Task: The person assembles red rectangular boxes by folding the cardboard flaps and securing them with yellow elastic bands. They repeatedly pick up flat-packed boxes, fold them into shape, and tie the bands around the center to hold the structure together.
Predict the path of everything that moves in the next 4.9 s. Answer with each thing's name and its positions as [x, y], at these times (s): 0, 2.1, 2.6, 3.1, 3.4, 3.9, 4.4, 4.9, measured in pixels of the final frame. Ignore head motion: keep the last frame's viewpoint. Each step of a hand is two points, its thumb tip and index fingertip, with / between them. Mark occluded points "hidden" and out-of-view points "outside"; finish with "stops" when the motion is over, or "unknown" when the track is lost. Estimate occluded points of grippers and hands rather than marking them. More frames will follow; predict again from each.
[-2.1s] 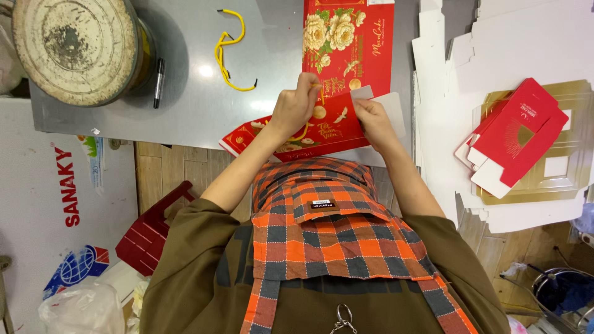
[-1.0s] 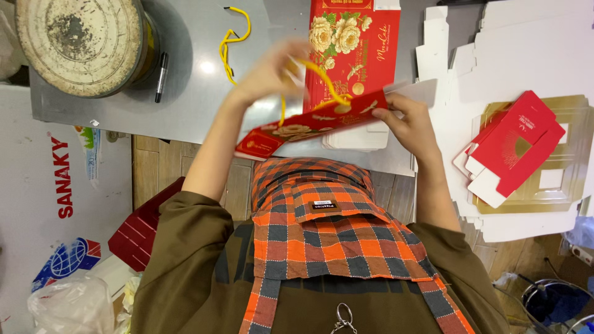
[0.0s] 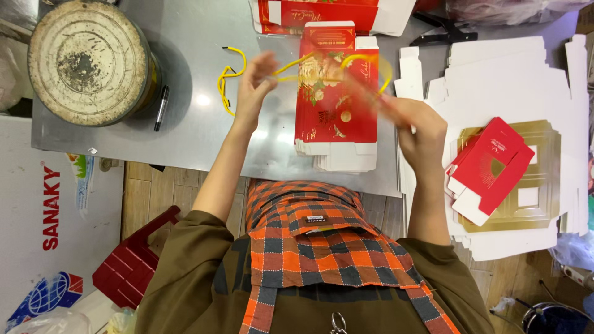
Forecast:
red floral box with yellow handles: [357, 85] outside [332, 10] stops
red floral mooncake box: [336, 104] [336, 104] [299, 95] [329, 100] [331, 116] [336, 97] [364, 85] [338, 84]
left hand: [280, 82]/[279, 59] outside [284, 101]/[271, 95] [330, 102]/[320, 62] [324, 104]/[316, 84] [318, 72]/[324, 77] [320, 80]/[279, 19] [314, 114]/[306, 61]
right hand: [393, 111]/[393, 102] [363, 119]/[383, 105] [341, 129]/[350, 111] [343, 117]/[334, 100] [345, 111]/[350, 94] [324, 119]/[376, 61] [370, 84]/[373, 82] [389, 83]/[419, 55]

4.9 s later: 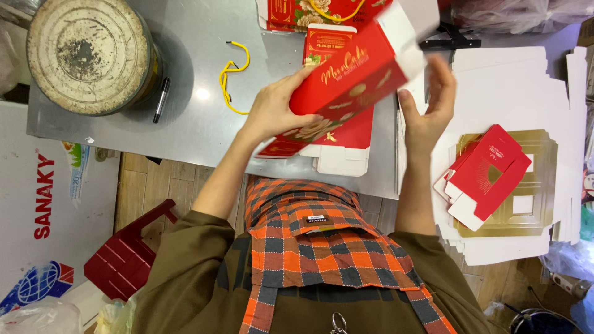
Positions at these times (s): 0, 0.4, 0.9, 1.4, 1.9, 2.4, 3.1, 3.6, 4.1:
red floral mooncake box: [343, 88] [328, 110] [369, 79] [350, 78] [314, 87] [309, 86] [296, 105] [288, 126] [293, 120]
yellow cord: [226, 100] [226, 100] [226, 100] [240, 87] hidden hidden [309, 141] [307, 144] [301, 144]
left hand: [320, 118]/[314, 65] [282, 68]/[275, 51] [274, 103]/[264, 92] [277, 99]/[272, 96] [353, 91]/[352, 86] [348, 91]/[349, 85] [344, 99]/[346, 93] [331, 108]/[334, 102] [330, 109]/[333, 103]
right hand: [396, 91]/[428, 65] [386, 100]/[378, 98] [436, 101]/[420, 93] [408, 97]/[397, 92] [371, 101]/[360, 94] [370, 100]/[357, 93] [365, 110]/[355, 104] [336, 119]/[330, 110] [336, 119]/[332, 110]

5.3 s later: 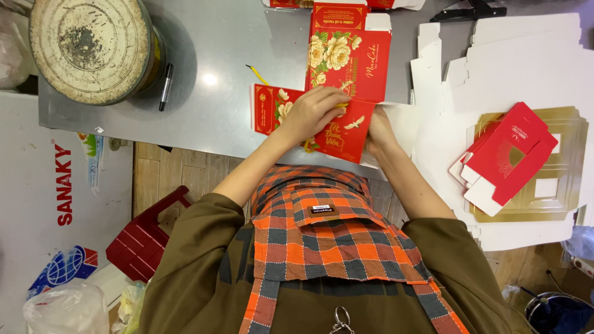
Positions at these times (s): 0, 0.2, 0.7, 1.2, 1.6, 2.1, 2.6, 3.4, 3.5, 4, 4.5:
red floral mooncake box: [314, 121] [312, 119] [308, 114] [309, 115] [316, 112] [340, 100] [341, 99] [378, 55] [386, 55] [343, 56] [326, 52]
yellow cord: [309, 141] [307, 141] [338, 99] [311, 127] [307, 119] [329, 72] [345, 80] [395, 59] [403, 59] [373, 52] [392, 4]
left hand: [342, 111]/[346, 100] [342, 101]/[338, 94] [338, 99]/[334, 97] [322, 88]/[324, 99] [307, 90]/[318, 89] [313, 77]/[305, 73] [254, 73]/[264, 91] [317, 98]/[335, 93] [324, 88]/[336, 86] [304, 75]/[319, 66] [278, 63]/[301, 55]
right hand: [358, 103]/[353, 98] [357, 100]/[348, 97] [361, 98]/[349, 97] [412, 83]/[389, 77] [366, 103]/[370, 104] [369, 85]/[386, 52] [326, 94]/[323, 82] [363, 94]/[367, 87] [366, 91]/[375, 89] [373, 101]/[366, 94] [377, 81]/[411, 46]

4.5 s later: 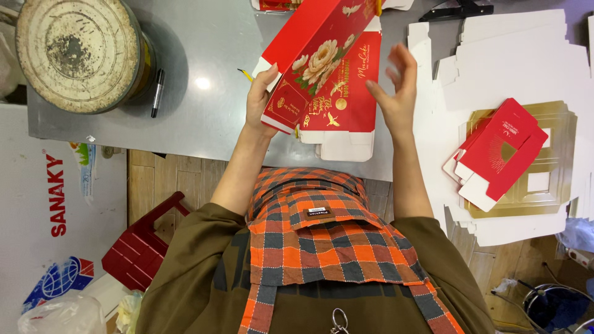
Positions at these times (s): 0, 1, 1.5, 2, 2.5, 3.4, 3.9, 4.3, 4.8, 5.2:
red floral mooncake box: [316, 56] [298, 38] [325, 43] [318, 43] [312, 44] [314, 41] [311, 41] [276, 42] [152, 69] [184, 38]
yellow cord: [379, 7] [378, 47] [392, 45] [356, 51] [380, 43] [382, 38] [393, 38] [351, 38] hidden hidden
yellow cord: [248, 76] [248, 76] [248, 76] [248, 76] [248, 76] [248, 76] [248, 76] [256, 89] [261, 97] [264, 111]
left hand: [269, 68]/[291, 60] [274, 99]/[283, 62] [305, 90]/[302, 79] [311, 87]/[306, 77] [330, 92]/[326, 77] [323, 91]/[323, 82] [319, 79]/[323, 70] [288, 69]/[284, 60] [193, 85]/[171, 77] [209, 99]/[204, 89]
right hand: [367, 83]/[399, 49] [349, 85]/[357, 81] [337, 67]/[348, 73] [325, 74]/[336, 75] [355, 58]/[364, 59] [354, 61]/[365, 49] [373, 57]/[386, 47] [364, 68]/[372, 58] [253, 82]/[249, 67] [246, 74]/[242, 63]

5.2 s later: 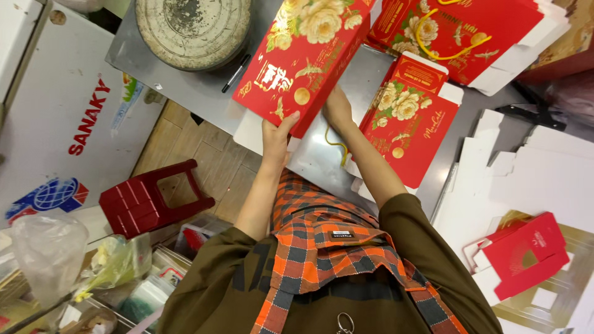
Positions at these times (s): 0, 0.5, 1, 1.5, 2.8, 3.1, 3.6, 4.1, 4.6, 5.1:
red floral mooncake box: [306, 56] [351, 67] [373, 89] [404, 97] [394, 111] [407, 113] [407, 113] [346, 99] [353, 132] [366, 124]
yellow cord: [332, 141] [380, 136] [367, 195] [407, 187] [452, 169] [441, 186] [375, 151] [316, 140] [312, 154] [338, 162]
left hand: [297, 114]/[295, 103] [336, 118]/[339, 113] [340, 127]/[354, 118] [372, 138]/[371, 123] [345, 123]/[330, 93] [418, 167]/[427, 136] [359, 113]/[357, 106] [338, 122]/[343, 117] [349, 138]/[349, 136] [351, 127]/[353, 122]
right hand: [321, 96]/[323, 86] [365, 117]/[370, 109] [375, 136]/[386, 138] [383, 150]/[393, 145] [496, 166]/[500, 163] [440, 156]/[454, 151] [422, 97]/[444, 81] [389, 89]/[387, 86] [369, 154]/[370, 144] [385, 151]/[384, 140]

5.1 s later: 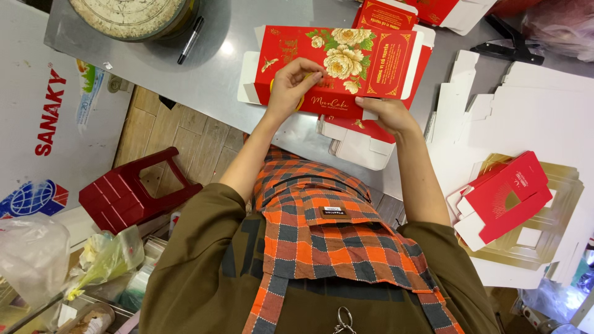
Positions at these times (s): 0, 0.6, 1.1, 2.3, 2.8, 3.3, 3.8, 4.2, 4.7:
red floral mooncake box: [334, 70] [346, 61] [343, 63] [363, 75] [355, 79] [361, 80] [339, 88] [340, 88] [390, 62]
yellow cord: [299, 102] [273, 82] [269, 85] [290, 73] [282, 88] [287, 91] [284, 110] [279, 94] [332, 43]
left hand: [319, 75]/[321, 69] [336, 83]/[336, 80] [340, 90]/[338, 85] [354, 107]/[354, 97] [351, 104]/[348, 100] [351, 106]/[347, 100] [339, 91]/[336, 89] [330, 73]/[327, 70] [304, 71]/[306, 65]
right hand: [359, 100]/[358, 89] [367, 104]/[367, 85] [369, 111]/[367, 90] [399, 99]/[399, 71] [381, 111]/[397, 81] [367, 114]/[389, 82] [363, 117]/[369, 102] [360, 118]/[370, 91] [433, 93]/[416, 79]

